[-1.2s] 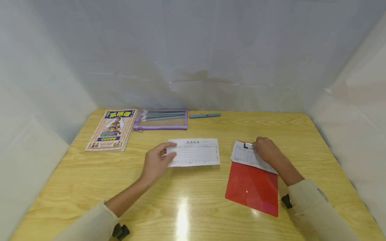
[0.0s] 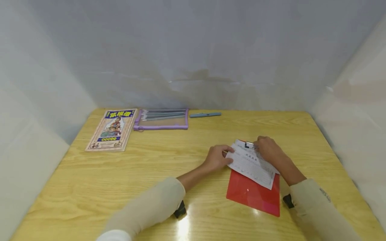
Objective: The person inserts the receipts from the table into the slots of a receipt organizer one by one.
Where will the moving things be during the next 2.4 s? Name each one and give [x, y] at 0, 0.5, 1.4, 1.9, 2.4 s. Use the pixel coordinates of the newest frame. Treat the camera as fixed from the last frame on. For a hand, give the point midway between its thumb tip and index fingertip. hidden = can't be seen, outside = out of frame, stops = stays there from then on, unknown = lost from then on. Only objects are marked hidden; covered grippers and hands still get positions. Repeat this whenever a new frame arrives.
white paper receipt: [250, 165] [256, 166] [256, 163] [256, 159] hidden

